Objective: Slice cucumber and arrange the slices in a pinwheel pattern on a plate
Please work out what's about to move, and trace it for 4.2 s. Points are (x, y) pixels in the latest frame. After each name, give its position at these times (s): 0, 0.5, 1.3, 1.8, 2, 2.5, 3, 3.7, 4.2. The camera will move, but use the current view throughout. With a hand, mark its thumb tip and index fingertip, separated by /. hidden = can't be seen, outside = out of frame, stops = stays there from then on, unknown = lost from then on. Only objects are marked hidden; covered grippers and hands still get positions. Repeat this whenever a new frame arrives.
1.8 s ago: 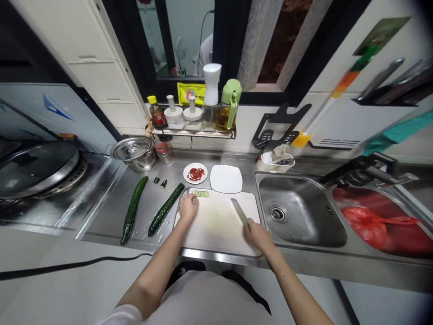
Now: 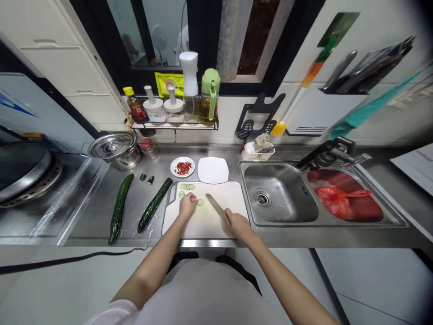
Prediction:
kitchen knife: (217, 207) (212, 213) (211, 213) (211, 213) (211, 213) (210, 212) (210, 212) (217, 219) (231, 203)
right hand: (226, 215)/(226, 215) (222, 222)/(222, 223) (224, 226)/(220, 224) (224, 225)/(219, 223) (224, 224)/(219, 222) (223, 222)/(218, 220) (224, 223)/(219, 221) (231, 232)/(227, 229) (237, 213)/(238, 212)

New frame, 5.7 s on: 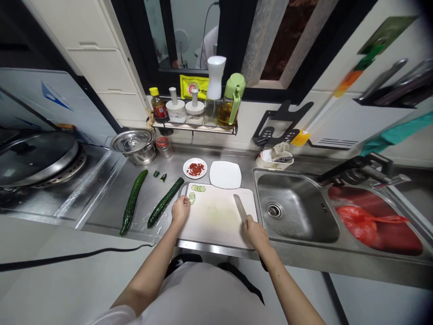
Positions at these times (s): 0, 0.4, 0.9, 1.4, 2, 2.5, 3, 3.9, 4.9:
kitchen knife: (241, 209) (241, 209) (241, 209) (241, 209) (230, 213) (222, 219) stops
cucumber slice: (203, 189) (203, 189) (204, 189) (207, 196) (209, 205) stops
left hand: (187, 202)/(189, 200) (200, 192)/(200, 186) (202, 189)/(203, 187) (203, 195)/(205, 192) (204, 203)/(207, 200) stops
right hand: (246, 221)/(246, 222) (246, 222)/(247, 222) (247, 222)/(247, 222) (248, 223)/(247, 222) (239, 226)/(239, 226) (231, 230)/(230, 230) (231, 230)/(230, 229) stops

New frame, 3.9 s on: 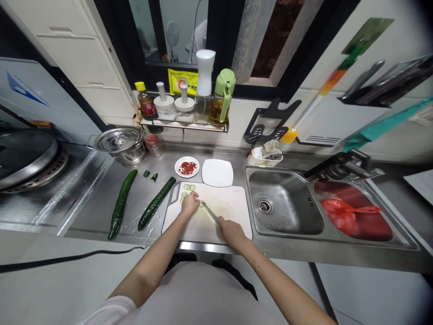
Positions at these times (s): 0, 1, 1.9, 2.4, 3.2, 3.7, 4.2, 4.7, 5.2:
kitchen knife: (212, 214) (212, 215) (233, 204) (232, 201) (231, 199) (231, 200) (231, 200) (231, 201) (220, 210)
cucumber slice: (202, 204) (202, 204) (203, 204) (188, 207) (184, 202) stops
cucumber slice: (192, 188) (192, 188) (192, 188) (192, 188) (192, 188) (194, 187) (194, 187) (203, 204) (202, 205)
left hand: (197, 201)/(198, 197) (197, 201)/(198, 197) (200, 203)/(202, 202) (186, 207)/(187, 207) (180, 203)/(182, 201) (192, 188)/(193, 184) (193, 188)/(194, 188) (201, 204)/(201, 203) (197, 203)/(198, 201)
right hand: (225, 226)/(221, 224) (226, 227)/(222, 224) (238, 214)/(238, 213) (237, 213)/(237, 213) (236, 213)/(235, 213) (237, 214)/(236, 213) (237, 214)/(236, 213) (237, 215)/(236, 212) (230, 222)/(229, 221)

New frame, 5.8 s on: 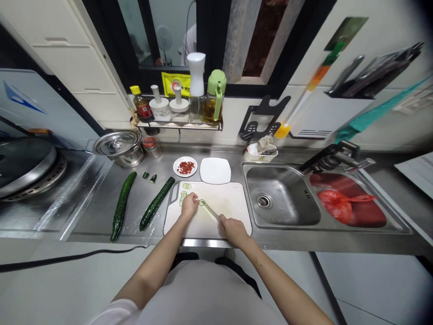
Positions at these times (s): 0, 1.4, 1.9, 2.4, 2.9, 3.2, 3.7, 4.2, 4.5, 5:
kitchen knife: (213, 212) (211, 212) (211, 212) (214, 216) (230, 204) (232, 200) stops
cucumber slice: (202, 202) (202, 202) (202, 202) (202, 202) (202, 202) (202, 203) (187, 209) (182, 204) stops
left hand: (196, 201)/(197, 199) (197, 200)/(197, 198) (197, 201)/(197, 199) (197, 201)/(197, 198) (200, 203)/(200, 200) (200, 204)/(201, 203) (185, 210)/(184, 210) (179, 206)/(180, 204) (179, 206)/(180, 204) (181, 195)/(182, 193)
right hand: (224, 223)/(223, 222) (224, 223)/(220, 220) (224, 223)/(219, 220) (230, 231)/(224, 225) (238, 215)/(237, 213) (238, 211)/(238, 209) stops

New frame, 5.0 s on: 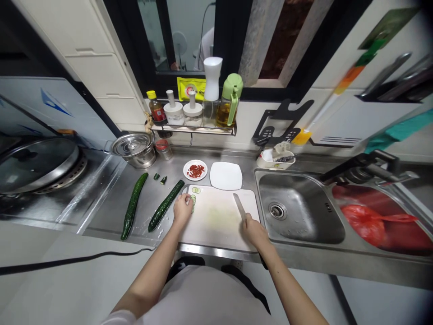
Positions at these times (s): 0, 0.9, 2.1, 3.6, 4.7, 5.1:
kitchen knife: (240, 207) (240, 208) (222, 221) (222, 220) (231, 216) (239, 209)
cucumber slice: (198, 190) (203, 194) (211, 208) stops
left hand: (190, 199)/(190, 197) (203, 194)/(202, 192) (206, 205)/(208, 202) (206, 206)/(207, 203) (206, 206)/(208, 203) (209, 207)/(209, 204)
right hand: (247, 221)/(245, 220) (247, 222)/(245, 220) (233, 233)/(231, 232) (235, 234)/(231, 230) (240, 232)/(240, 229) (246, 222)/(246, 222)

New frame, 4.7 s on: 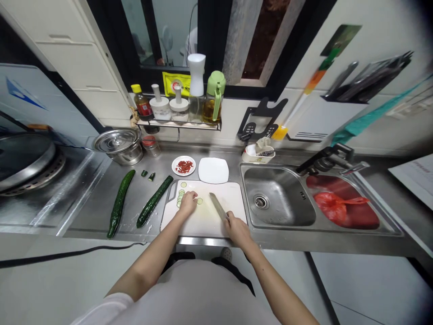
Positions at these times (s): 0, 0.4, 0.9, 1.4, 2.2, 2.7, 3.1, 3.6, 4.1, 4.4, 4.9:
kitchen knife: (219, 207) (226, 199) (226, 199) (225, 197) (225, 197) (225, 198) (225, 197) (225, 198) (225, 198) (225, 199) (214, 210)
cucumber slice: (200, 200) (200, 200) (200, 200) (181, 202) (180, 206) stops
cucumber slice: (183, 184) (183, 184) (183, 184) (183, 184) (183, 184) (183, 184) (185, 183) (192, 188) (202, 201) stops
left hand: (195, 200)/(197, 197) (198, 200)/(198, 197) (199, 201)/(200, 200) (180, 205)/(181, 203) (176, 205)/(175, 201) (182, 184)/(183, 179) (183, 183)/(185, 182) (189, 187)/(190, 185) (199, 201)/(202, 198) (200, 201)/(201, 200) (196, 198)/(197, 196)
right hand: (227, 220)/(227, 218) (232, 211)/(232, 211) (231, 210)/(231, 210) (231, 210)/(230, 210) (230, 210)/(230, 210) (230, 210)/(230, 210) (231, 210)/(230, 210) (231, 210)/(230, 210) (231, 211)/(230, 210) (231, 211)/(230, 210) (223, 220)/(223, 220)

